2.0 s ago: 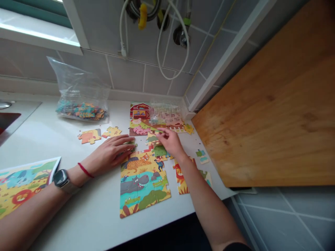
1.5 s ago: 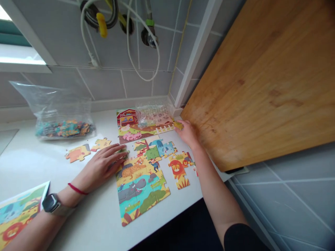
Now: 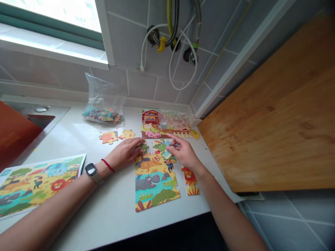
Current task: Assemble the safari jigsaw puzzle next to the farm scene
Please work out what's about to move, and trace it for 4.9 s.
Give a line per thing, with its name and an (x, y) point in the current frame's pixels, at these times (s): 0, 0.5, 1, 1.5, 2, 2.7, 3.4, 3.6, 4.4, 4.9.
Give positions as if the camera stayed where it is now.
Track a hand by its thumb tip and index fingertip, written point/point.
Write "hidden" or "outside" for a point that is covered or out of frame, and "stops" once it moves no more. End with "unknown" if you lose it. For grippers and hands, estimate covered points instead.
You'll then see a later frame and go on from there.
corner puzzle piece with treetop and blue cloud: (166, 150) (163, 141) (163, 136) (166, 134) (156, 142) (152, 141) (160, 138) (155, 143) (151, 146) (152, 147)
puzzle piece with tree trunk and bush: (158, 146) (156, 147) (155, 147) (153, 148) (159, 158) (159, 160) (161, 159) (164, 166) (165, 169) (165, 169)
left hand: (141, 148)/(146, 143) (142, 152)/(146, 151) (146, 158)/(151, 155) (148, 164)/(152, 157) (149, 169)/(148, 173) (146, 150)/(147, 147) (150, 164)/(154, 160) (154, 171)/(156, 170) (144, 151)/(146, 141) (144, 152)/(147, 148)
right hand: (168, 147)/(166, 136) (164, 137)/(165, 135) (163, 134)/(165, 132) (168, 131)/(171, 131) (158, 139)/(157, 138) (154, 143)/(154, 133) (156, 140)/(158, 131) (156, 141)/(152, 135) (152, 146)/(149, 140) (159, 138)/(153, 135)

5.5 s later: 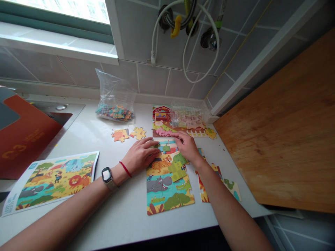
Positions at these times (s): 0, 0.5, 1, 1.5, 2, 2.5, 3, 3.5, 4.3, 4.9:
corner puzzle piece with treetop and blue cloud: (165, 146) (165, 146) (168, 145) (179, 141) (184, 141) stops
puzzle piece with tree trunk and bush: (177, 171) (177, 171) (177, 171) (177, 171) (177, 171) (177, 163) (167, 155) (162, 144) (170, 134) (161, 147)
left hand: (157, 153)/(160, 153) (156, 154)/(161, 151) (156, 154)/(160, 151) (144, 141)/(147, 137) (161, 160)/(165, 158) (159, 153)/(162, 154) (162, 154)/(163, 150) (159, 147)/(152, 146) (157, 150)/(157, 149) (155, 143)/(156, 145)
right hand: (175, 137)/(168, 136) (167, 150)/(163, 137) (171, 141)/(168, 134) (182, 135)/(181, 130) (180, 171)/(169, 152) (174, 168)/(174, 165) (171, 156)/(170, 163) (167, 144)/(165, 135) (170, 137)/(170, 126) (165, 142)/(161, 136)

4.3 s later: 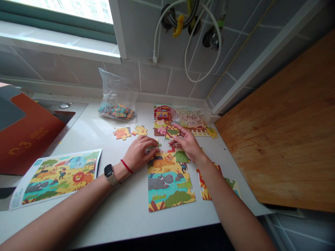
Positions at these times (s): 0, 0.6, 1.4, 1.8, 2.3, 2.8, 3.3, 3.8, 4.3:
puzzle piece with tree trunk and bush: (172, 132) (162, 145) (164, 146) (163, 146) (163, 145) (164, 146) (164, 146) (165, 145) (163, 143)
left hand: (158, 148)/(159, 148) (157, 142)/(158, 143) (157, 150)/(160, 148) (159, 154)/(162, 152) (159, 152)/(162, 151) (158, 151)/(162, 150) (158, 154)/(163, 151) (158, 152)/(163, 150) (156, 150)/(157, 147)
right hand: (172, 136)/(172, 125) (167, 140)/(163, 134) (167, 145)/(164, 139) (166, 144)/(163, 139) (166, 144)/(163, 139) (167, 149)/(164, 140) (165, 150)/(164, 139) (171, 147)/(166, 135) (184, 157)/(180, 147)

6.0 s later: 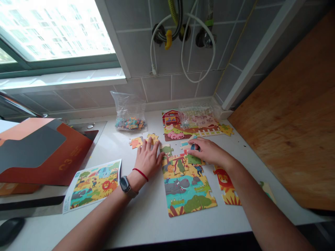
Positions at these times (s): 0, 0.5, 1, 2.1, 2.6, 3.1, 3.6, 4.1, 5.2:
yellow puzzle piece with grass: (226, 130) (226, 130) (226, 130) (225, 131) (223, 140) (225, 140) (226, 140) hidden (224, 140)
edge puzzle piece with foliage and clouds: (266, 190) (266, 190) (266, 190) (266, 190) (266, 190) (266, 190) (279, 198) (178, 144) (172, 149)
left hand: (161, 151)/(159, 142) (158, 144)/(148, 130) (150, 143)/(149, 131) (152, 142)/(152, 128) (192, 164)/(195, 156) (258, 203)/(258, 182) (277, 197)/(258, 188) (178, 144)/(167, 141) (164, 153)/(168, 150)
right hand: (188, 150)/(187, 144) (187, 150)/(187, 144) (188, 144)/(188, 144) (227, 131)/(223, 127) (228, 133)/(220, 130) (229, 130)/(221, 128) (229, 129)/(223, 129) (214, 138)/(207, 135) (180, 152)/(173, 148)

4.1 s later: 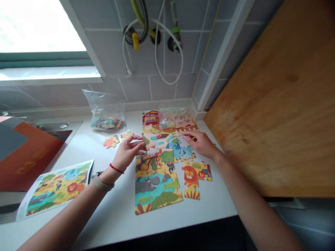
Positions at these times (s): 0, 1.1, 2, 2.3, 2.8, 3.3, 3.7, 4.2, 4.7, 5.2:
corner puzzle piece with treetop and blue cloud: (172, 140) (172, 140) (172, 140) (172, 140) (172, 140) (172, 140) (172, 140) (173, 139) (174, 138) (184, 137)
edge puzzle piece with foliage and clouds: (149, 143) (147, 148) (150, 147) (149, 147) (156, 147) stops
puzzle piece with large green bush: (167, 156) (167, 156) (167, 156) (167, 156) (167, 156) (168, 156) (166, 158) (160, 166) stops
left hand: (147, 143)/(140, 140) (136, 152)/(141, 149) (144, 158)/(149, 155) (143, 157)/(148, 154) (145, 164)/(149, 149) (147, 174)/(153, 157) (146, 162)/(150, 160) (138, 158)/(148, 157) (138, 156)/(145, 157) (139, 156)/(146, 156)
right hand: (184, 137)/(180, 134) (155, 151)/(148, 147) (153, 153)/(147, 151) (154, 153)/(148, 152) (165, 145)/(161, 142) (165, 162)/(160, 152) (166, 163)/(161, 154) (161, 153)/(157, 149) (172, 144)/(172, 134) (183, 137)/(185, 135)

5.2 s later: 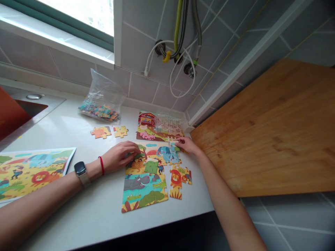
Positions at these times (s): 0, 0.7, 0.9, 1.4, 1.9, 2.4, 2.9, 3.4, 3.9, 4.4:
yellow puzzle piece with grass: (185, 148) (185, 148) (185, 148) (185, 148) (184, 148) (184, 149) (183, 148) (187, 144) (189, 139) (187, 141)
right hand: (174, 144)/(175, 143) (172, 151)/(170, 144) (172, 150)/(168, 146) (193, 134)/(190, 134) (184, 149)/(183, 143) (184, 150)/(183, 142) (183, 149)/(182, 140) (189, 140)/(187, 138) (194, 137)/(192, 134) (194, 137)/(192, 134)

